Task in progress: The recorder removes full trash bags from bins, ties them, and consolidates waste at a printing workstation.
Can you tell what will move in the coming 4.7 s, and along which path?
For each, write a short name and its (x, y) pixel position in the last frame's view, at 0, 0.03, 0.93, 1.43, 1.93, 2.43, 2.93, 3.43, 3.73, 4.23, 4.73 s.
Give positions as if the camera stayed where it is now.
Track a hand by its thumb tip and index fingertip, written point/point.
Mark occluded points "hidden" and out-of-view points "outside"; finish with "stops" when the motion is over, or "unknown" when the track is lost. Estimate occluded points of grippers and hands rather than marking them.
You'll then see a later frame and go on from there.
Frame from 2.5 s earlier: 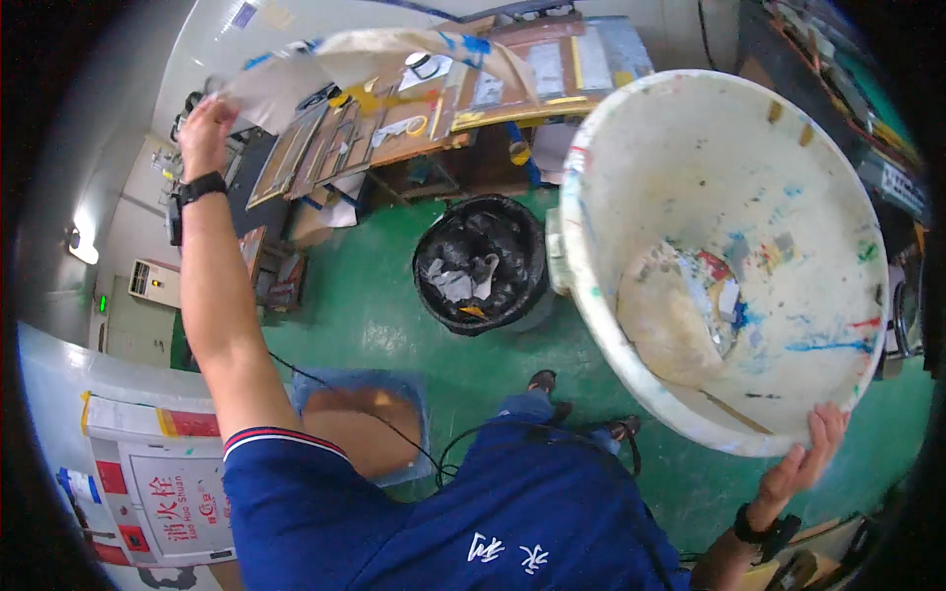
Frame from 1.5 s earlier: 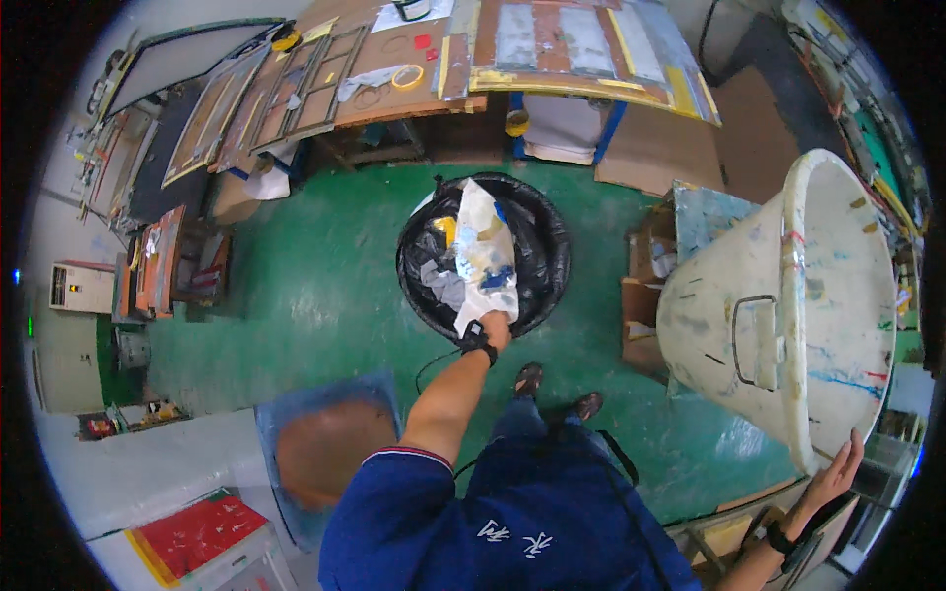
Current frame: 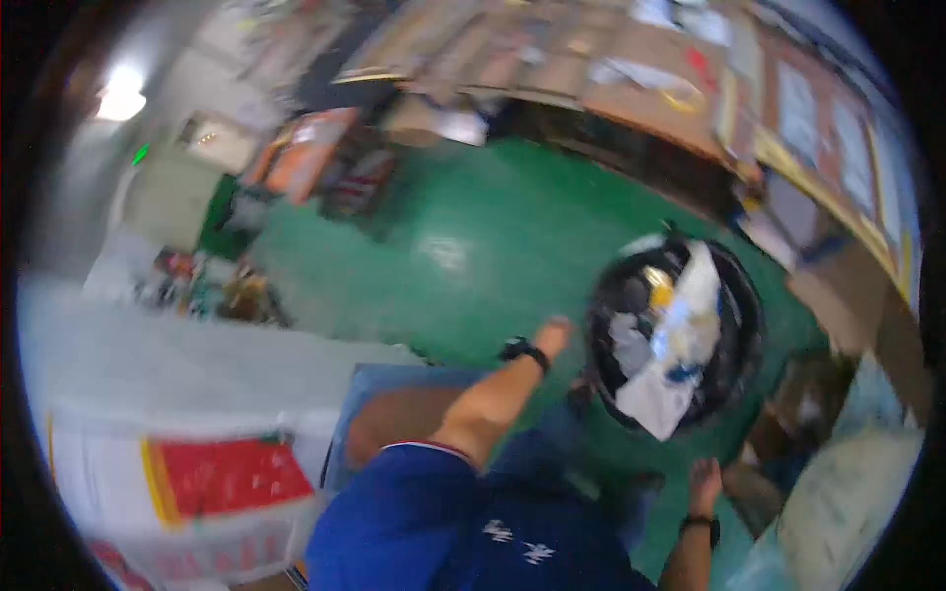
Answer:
full black trash bag: (673, 337) (673, 337) (671, 346) (676, 352) (675, 352) (669, 345) (671, 350) (666, 346) (691, 353) (694, 334) (694, 325)
left hand: (568, 327)/(570, 325) (570, 329)/(573, 328) (565, 320)/(572, 326) (588, 378)/(583, 377) (595, 386)/(596, 386) (600, 422)/(595, 420) (591, 405)/(593, 399) (575, 407)/(580, 405) (619, 397)/(623, 400) (635, 403)/(626, 397) (641, 376)/(635, 368)
right hand: (716, 462)/(711, 454) (711, 463)/(706, 457) (627, 448)/(634, 440) (635, 457)/(637, 452) (638, 448)/(641, 444) (637, 453)/(633, 445) (630, 442)/(632, 441) (631, 455)/(632, 449) (644, 425)/(652, 421) (720, 398)/(722, 397) (770, 340)/(769, 335)

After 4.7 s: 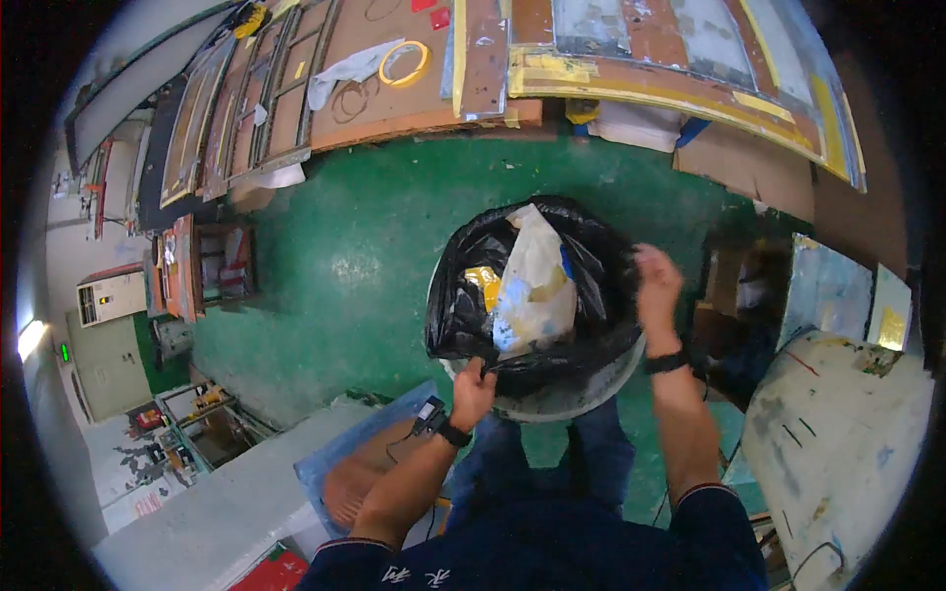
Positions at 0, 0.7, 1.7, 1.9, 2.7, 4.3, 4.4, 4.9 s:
full black trash bag: (532, 295) (520, 290) (603, 288) (583, 287) (568, 276) (508, 437) (511, 427) (493, 399)
left hand: (498, 374)/(490, 368) (510, 338)/(491, 289) (583, 332)/(607, 331) (587, 323)/(606, 323) (552, 326)/(576, 310) (491, 417)/(517, 419) (489, 427)/(507, 416) (537, 482)/(543, 397)
right hand: (644, 265)/(640, 258) (635, 282)/(631, 273) (701, 293)/(702, 284) (673, 296)/(668, 300) (625, 361)/(621, 349) (502, 411)/(532, 391) (529, 389)/(548, 368) (569, 391)/(581, 362)

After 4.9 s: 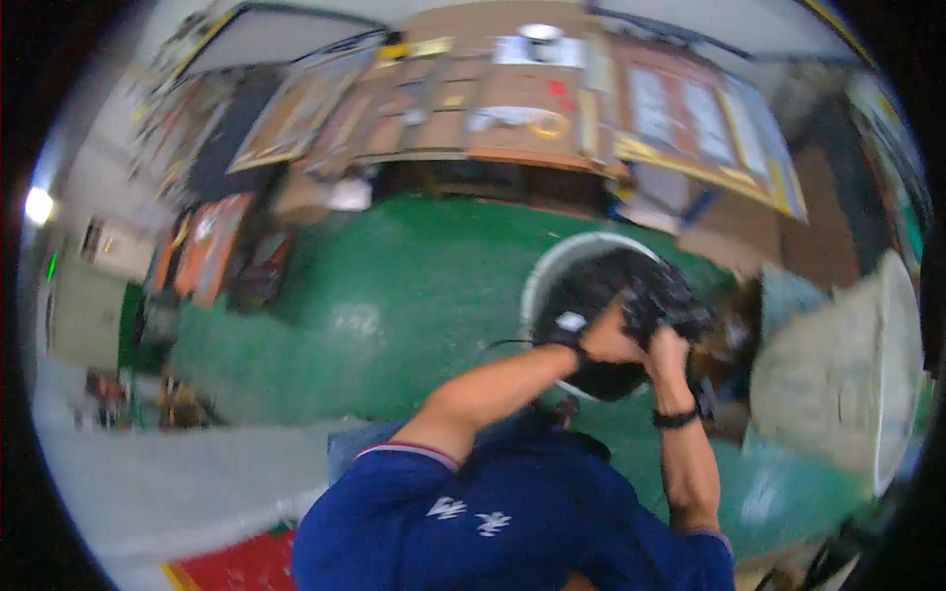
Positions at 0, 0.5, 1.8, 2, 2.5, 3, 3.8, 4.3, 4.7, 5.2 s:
full black trash bag: (613, 318) (621, 292) (212, 305) (195, 320) (178, 360) (142, 354) (121, 335) (111, 325) (111, 323) (118, 307)
left hand: (657, 357)/(659, 289) (604, 202)/(600, 202) (166, 302)/(167, 304) (140, 334)/(143, 336) (146, 369)/(149, 372) (124, 362)/(124, 362) (100, 340)/(101, 341) (87, 328)/(89, 328) (84, 322)/(86, 323) (97, 310)/(99, 311)
right hand: (659, 308)/(659, 300) (715, 342)/(723, 325) (318, 185)/(321, 186) (273, 189)/(276, 190) (202, 259)/(203, 258) (169, 281)/(171, 281) (158, 286)/(159, 284) (137, 315)/(139, 308) (147, 317)/(151, 316) (152, 316)/(155, 318)

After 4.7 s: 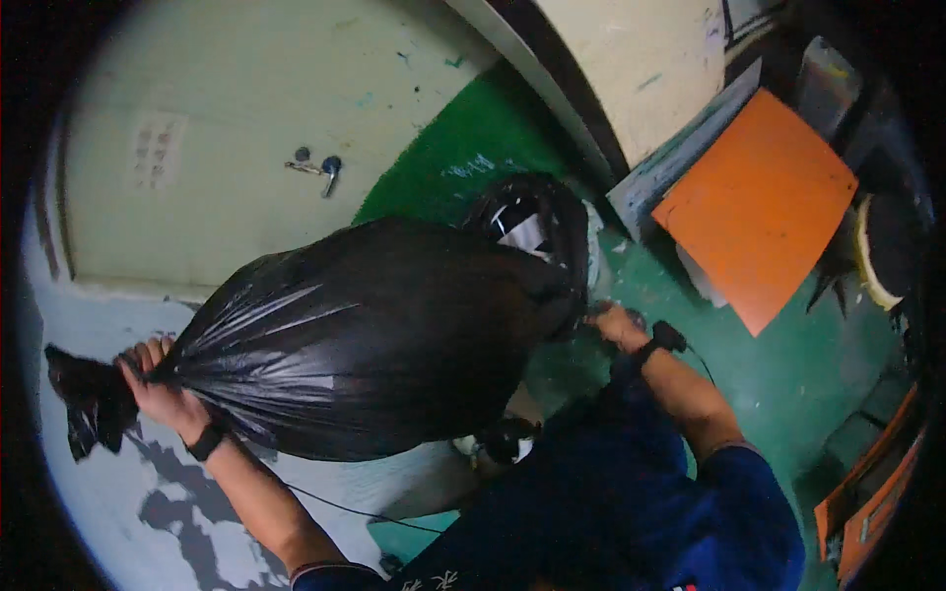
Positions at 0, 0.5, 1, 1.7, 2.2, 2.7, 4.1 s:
full black trash bag: (377, 337) (434, 209) (438, 207) (491, 220) (514, 253) hidden (499, 209)
black bin liner bag: (535, 222) (581, 258) (601, 274) (582, 266) (576, 287) (582, 270) (532, 273)
left hand: (124, 348)/(145, 360) (251, 185)/(262, 193) (263, 165)/(268, 170) (446, 170)/(443, 160) (529, 269)/(530, 239) unknown
right hand: (587, 320)/(595, 313) (573, 285)/(578, 292) (618, 279)/(612, 281) (583, 283)/(582, 287) (580, 300)/(580, 294) (584, 290)/(591, 292) (525, 280)/(533, 277)

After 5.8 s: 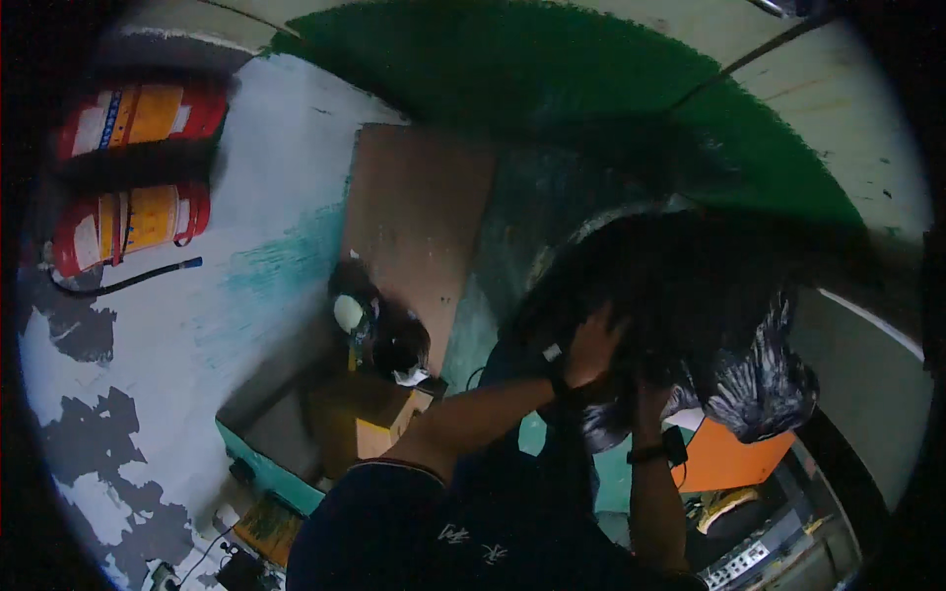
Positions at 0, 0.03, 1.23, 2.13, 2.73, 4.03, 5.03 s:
full black trash bag: (695, 318) (690, 316) (724, 331) (848, 511) outside outside outside
black bin liner bag: (599, 369) (595, 369) (623, 372) (722, 559) outside outside outside
left hand: (613, 356)/(621, 315) (609, 354)/(617, 314) (618, 233)/(614, 237) unknown
right hand: (640, 369)/(648, 355) (635, 365)/(643, 352) (658, 430)/(674, 410) outside outside outside outside

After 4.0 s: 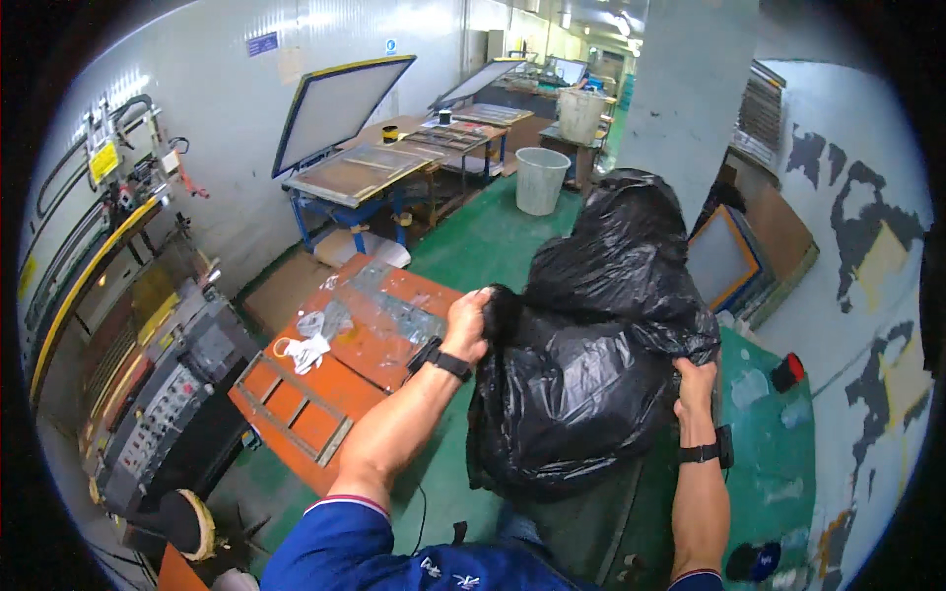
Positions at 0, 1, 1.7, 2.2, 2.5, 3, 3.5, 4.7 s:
full black trash bag: (621, 251) (531, 138) (566, 128) (618, 137) (641, 137) (662, 138) (656, 132) (651, 119)
black bin liner bag: (569, 399) (519, 187) (542, 149) (581, 146) (603, 150) (631, 148) (638, 141) (644, 125)
left hand: (487, 292)/(494, 292) (483, 149)/(486, 152) (535, 129)/(537, 132) (593, 132)/(595, 134) (614, 136)/(615, 137) (640, 136)/(641, 138) (638, 129)/(640, 130) (635, 115)/(636, 116)
right hand: (677, 359)/(682, 339) (552, 176)/(554, 176) (562, 142)/(567, 143) (604, 148)/(614, 151) (627, 147)/(634, 150) (652, 146)/(658, 148) (657, 139)/(661, 141) (654, 124)/(656, 126)

